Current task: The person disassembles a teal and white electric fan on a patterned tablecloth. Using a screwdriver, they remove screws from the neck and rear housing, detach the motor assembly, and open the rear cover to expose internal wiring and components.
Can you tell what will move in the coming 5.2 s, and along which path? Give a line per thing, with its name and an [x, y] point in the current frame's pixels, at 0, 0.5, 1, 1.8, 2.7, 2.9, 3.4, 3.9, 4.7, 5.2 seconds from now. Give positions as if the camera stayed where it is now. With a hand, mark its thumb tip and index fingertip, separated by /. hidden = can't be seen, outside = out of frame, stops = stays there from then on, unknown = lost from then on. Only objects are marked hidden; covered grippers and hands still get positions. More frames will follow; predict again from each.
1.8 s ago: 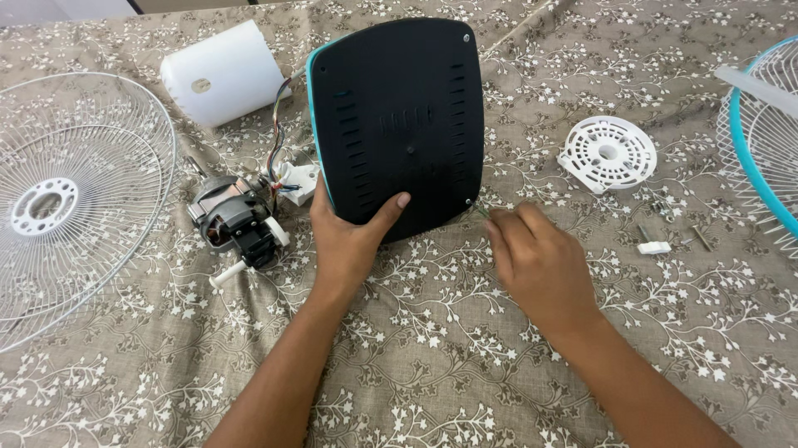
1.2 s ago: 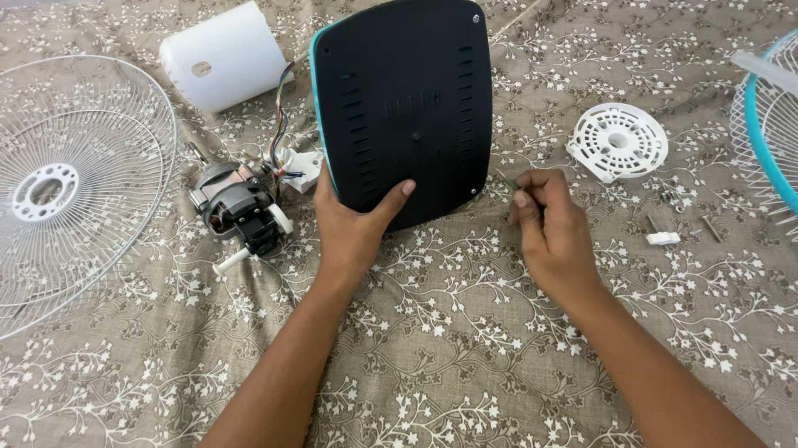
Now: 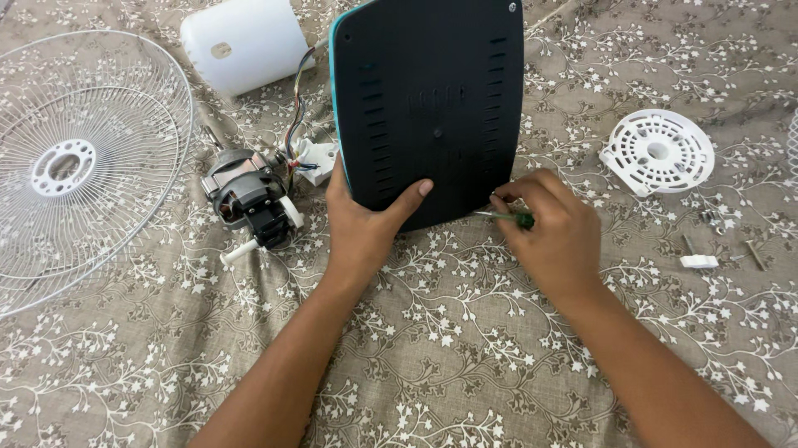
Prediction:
teal fan base housing: [335, 93] [336, 93] [335, 90] [335, 93] [332, 61] [335, 27] [345, 46] [354, 19] [366, 80] [374, 58]
black base cover plate: [430, 112] [429, 110] [429, 109] [429, 112] [424, 112] [424, 110] [429, 108] [408, 119] [398, 151] [405, 129]
green-handled screwdriver: [514, 218] [511, 218] [510, 218] [514, 220] [719, 271] outside [789, 283] [783, 281] [568, 231] [554, 192]
small silver screw: [512, 6] [513, 8] [513, 7] [513, 11] [511, 12] [509, 11] [526, 18] [487, 171] [491, 170] [491, 149]
left hand: [428, 185]/[386, 141] [430, 185]/[385, 142] [431, 184]/[386, 138] [430, 185]/[387, 144] [429, 186]/[388, 139] [428, 185]/[386, 142] [418, 194]/[374, 139] [355, 83]/outside [371, 212]/[287, 146] [382, 182]/[362, 159]
right hand: [496, 207]/[502, 197] [496, 206]/[503, 197] [496, 207]/[503, 197] [495, 209]/[500, 194] [678, 242]/[681, 228] [764, 263]/[778, 260] [751, 272]/[755, 252] [740, 275]/[747, 251] [545, 237]/[541, 216] [536, 186]/[533, 164]

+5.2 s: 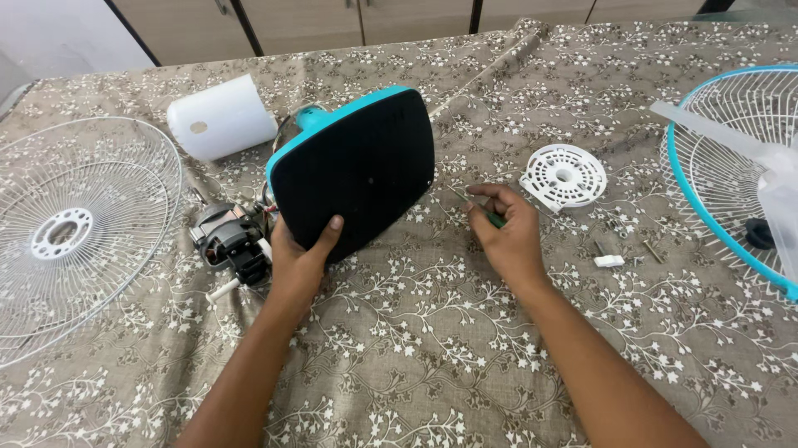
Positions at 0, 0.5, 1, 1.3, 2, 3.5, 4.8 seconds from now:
teal fan base housing: [324, 122] [331, 126] [335, 122] [332, 126] [303, 110] [339, 129] [339, 132]
black base cover plate: [357, 174] [361, 176] [360, 177] [356, 181] [335, 169] [358, 187] [361, 188]
green-handled screwdriver: [486, 213] [484, 209] [480, 208] [470, 212] [473, 213] [468, 215] [453, 213]
small silver screw: [429, 183] [436, 180] [431, 187] [429, 190] [433, 180] [435, 202] [436, 203]
left hand: [340, 218]/[324, 202] [343, 255]/[323, 214] [340, 221]/[323, 209] [335, 218]/[325, 213] [316, 218]/[304, 214] [336, 226]/[324, 218] [337, 226]/[325, 214]
right hand: [471, 210]/[466, 192] [465, 203]/[460, 197] [465, 204]/[462, 197] [460, 207]/[456, 198] [460, 204]/[459, 203] [477, 219]/[463, 207] [458, 223]/[457, 216]

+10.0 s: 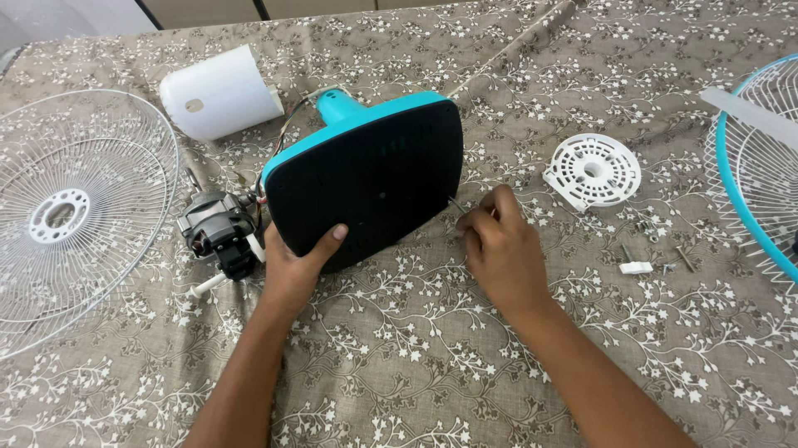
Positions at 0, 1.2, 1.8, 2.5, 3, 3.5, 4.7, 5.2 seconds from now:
green-handled screwdriver: [465, 214] [487, 216] [485, 216] [474, 219] [471, 218] [463, 211] [461, 199] [459, 204]
right hand: [468, 229]/[466, 228] [477, 219]/[474, 207] [473, 217]/[472, 203] [469, 221]/[467, 206] [463, 220]/[466, 207] [467, 222]/[460, 208] [446, 206]/[456, 199] [448, 209]/[454, 197]

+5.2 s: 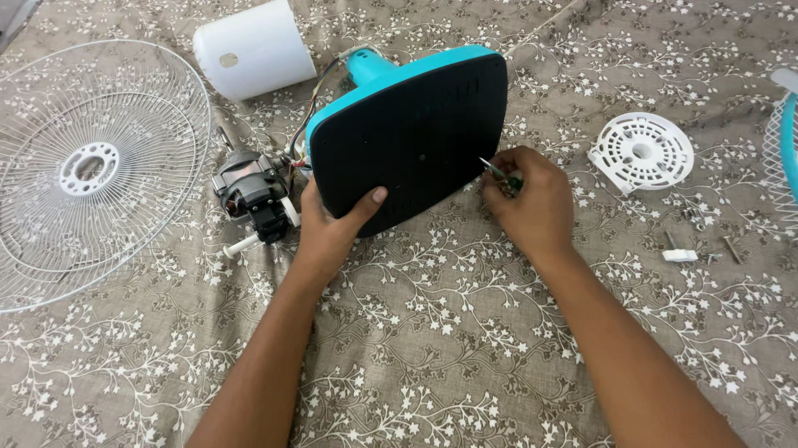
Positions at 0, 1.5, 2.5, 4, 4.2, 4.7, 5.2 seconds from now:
teal fan base housing: [387, 77] [393, 74] [394, 72] [430, 117] [423, 118] [422, 81] [416, 120]
black base cover plate: [410, 143] [410, 142] [408, 142] [469, 158] [458, 164] [455, 147] [442, 172]
green-handled screwdriver: [503, 175] [503, 177] [565, 217] [632, 283] [567, 256] [554, 171] [564, 121]
left hand: [383, 192]/[364, 171] [384, 192]/[367, 169] [383, 189]/[366, 168] [433, 260]/[411, 170] [418, 243]/[391, 156] [398, 215]/[384, 176] [422, 221]/[403, 179]
right hand: [490, 180]/[498, 168] [491, 179]/[498, 170] [538, 207]/[528, 195] [601, 283]/[621, 254] [536, 260]/[549, 236] [510, 165]/[524, 153] [496, 162]/[512, 68]

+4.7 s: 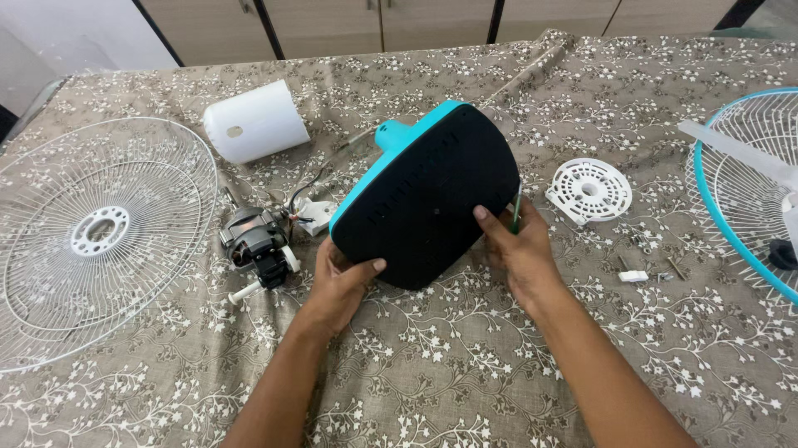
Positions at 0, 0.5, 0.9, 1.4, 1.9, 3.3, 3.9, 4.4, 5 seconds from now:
teal fan base housing: [397, 147] [393, 179] [381, 173] [370, 161] [342, 150] [368, 183] [372, 176] stops
black base cover plate: [429, 199] [419, 221] [417, 213] [407, 204] [396, 215] [492, 153] [484, 163] stops
green-handled screwdriver: [515, 214] [510, 176] [494, 136] [424, 103] [400, 140] [515, 171] [444, 240] [430, 267] [425, 272]
left hand: [384, 261]/[369, 227] [405, 265]/[386, 229] [407, 271]/[386, 231] [404, 266]/[381, 226] [380, 248]/[325, 178] [386, 252]/[356, 207] [385, 253]/[366, 229] [385, 254]/[372, 235] [385, 255]/[375, 236]
right hand: [477, 212]/[489, 201] [462, 210]/[465, 138] [505, 162]/[470, 130] [435, 109]/[423, 100] [394, 168]/[388, 148] [515, 197]/[518, 190] [441, 242]/[430, 232] [419, 272]/[419, 257] [413, 277]/[414, 259]

